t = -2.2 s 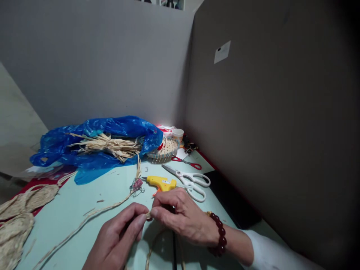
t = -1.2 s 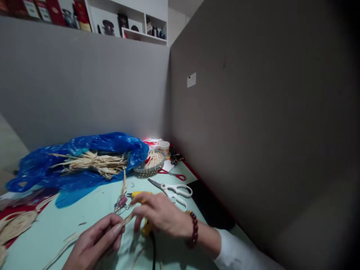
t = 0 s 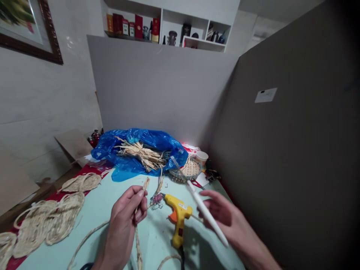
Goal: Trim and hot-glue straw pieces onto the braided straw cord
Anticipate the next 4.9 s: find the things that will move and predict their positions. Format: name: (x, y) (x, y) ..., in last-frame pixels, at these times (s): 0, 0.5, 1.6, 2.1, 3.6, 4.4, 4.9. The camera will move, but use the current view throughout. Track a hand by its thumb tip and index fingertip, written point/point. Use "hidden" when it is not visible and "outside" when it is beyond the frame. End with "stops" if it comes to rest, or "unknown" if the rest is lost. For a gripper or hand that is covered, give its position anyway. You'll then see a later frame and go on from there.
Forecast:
braided straw cord: (138, 240) (134, 247) (140, 268) outside (141, 269) outside outside
white-handled scissors: (197, 198) (162, 225) (164, 239) (164, 243) (168, 242) (165, 245) (167, 253)
left hand: (147, 188)/(145, 195) (139, 190)/(137, 193) (150, 208)/(149, 213) (148, 211)/(146, 218) (152, 214)/(149, 218) (152, 215)/(151, 223) (151, 220)/(146, 230)
right hand: (203, 219)/(200, 199) (168, 263)/(164, 228) outside/(160, 242) outside/(159, 252) outside/(162, 252) outside/(162, 252) outside/(161, 264)

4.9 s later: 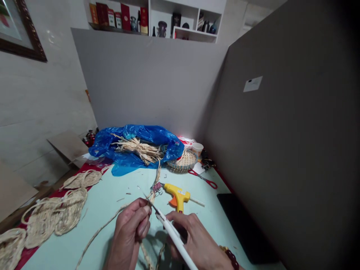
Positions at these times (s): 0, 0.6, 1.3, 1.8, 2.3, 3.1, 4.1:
braided straw cord: (143, 250) (145, 249) (141, 245) (145, 252) (150, 259) (177, 238) outside
white-handled scissors: (168, 226) (169, 226) (201, 220) (195, 221) (207, 190) (195, 191) (195, 191)
left hand: (152, 202)/(148, 212) (152, 201)/(148, 209) (144, 192)/(141, 192) (158, 208)/(160, 199) (167, 213)/(169, 211) (175, 233)/(184, 243) (131, 198)/(135, 212)
right hand: (176, 250)/(163, 238) (172, 248)/(165, 240) (211, 240)/(188, 238) (212, 231)/(183, 230) (212, 196)/(208, 189) (174, 180)/(173, 178) (146, 190)/(145, 190)

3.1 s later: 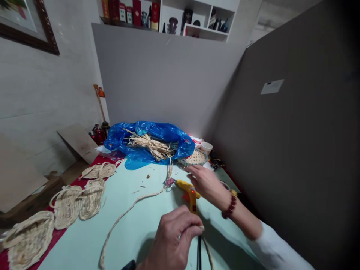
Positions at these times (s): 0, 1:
braided straw cord: (201, 229) (156, 257)
left hand: (198, 224)/(208, 234) (159, 190)/(162, 203)
right hand: (188, 177)/(186, 174) (165, 184)/(163, 184)

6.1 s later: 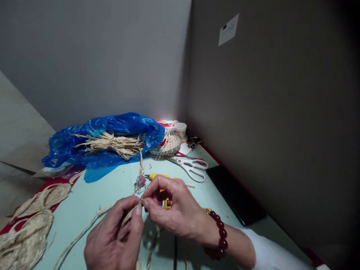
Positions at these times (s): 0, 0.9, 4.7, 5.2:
braided straw cord: (133, 211) (105, 234) (107, 234) (109, 235)
white-handled scissors: (188, 165) (186, 165) (176, 161) (176, 161)
yellow hot glue gun: (161, 179) (161, 179) hidden (172, 186)
left hand: (138, 208)/(138, 205) (98, 186)/(101, 186) (110, 193)/(116, 191) (110, 194)/(117, 192)
right hand: (143, 205)/(143, 207) (192, 169)/(196, 167) unknown

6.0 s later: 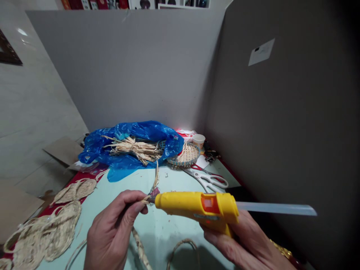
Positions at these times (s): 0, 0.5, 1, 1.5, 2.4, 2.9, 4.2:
braided straw cord: (137, 240) (138, 242) (139, 247) (137, 248) (140, 252) (147, 253) (155, 260)
yellow hot glue gun: (200, 207) (203, 210) (198, 196) (194, 186) (190, 188) (192, 192) (192, 192)
left hand: (139, 199)/(145, 199) (140, 201)/(145, 201) (141, 205)/(143, 202) (137, 199)/(136, 195) (140, 193)/(142, 193) (157, 201)/(158, 204) (162, 208)/(162, 215)
right hand: (203, 229)/(192, 231) (204, 229)/(192, 232) (203, 211)/(192, 221) (201, 186)/(185, 210) (187, 184)/(188, 198) (163, 207)/(162, 194) (172, 201)/(171, 212)

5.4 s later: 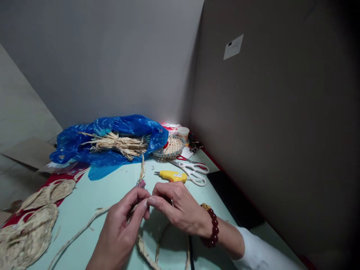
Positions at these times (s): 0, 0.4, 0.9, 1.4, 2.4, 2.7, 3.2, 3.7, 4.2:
braided straw cord: (141, 245) (139, 244) (137, 248) (140, 250) (138, 242) (137, 245) (140, 244) (140, 259) (141, 257)
left hand: (149, 197)/(150, 209) (151, 198)/(151, 210) (146, 197)/(143, 218) (150, 199)/(151, 209) (146, 200)/(147, 211) (150, 199)/(148, 206) (154, 198)/(151, 211) (154, 199)/(153, 217) (152, 198)/(153, 205)
right hand: (150, 196)/(161, 209) (152, 196)/(165, 209) (152, 204)/(152, 209) (161, 206)/(155, 217) (157, 192)/(157, 207) (150, 196)/(151, 198) (158, 182)/(159, 186) (158, 200)/(151, 201) (155, 212)/(146, 213)

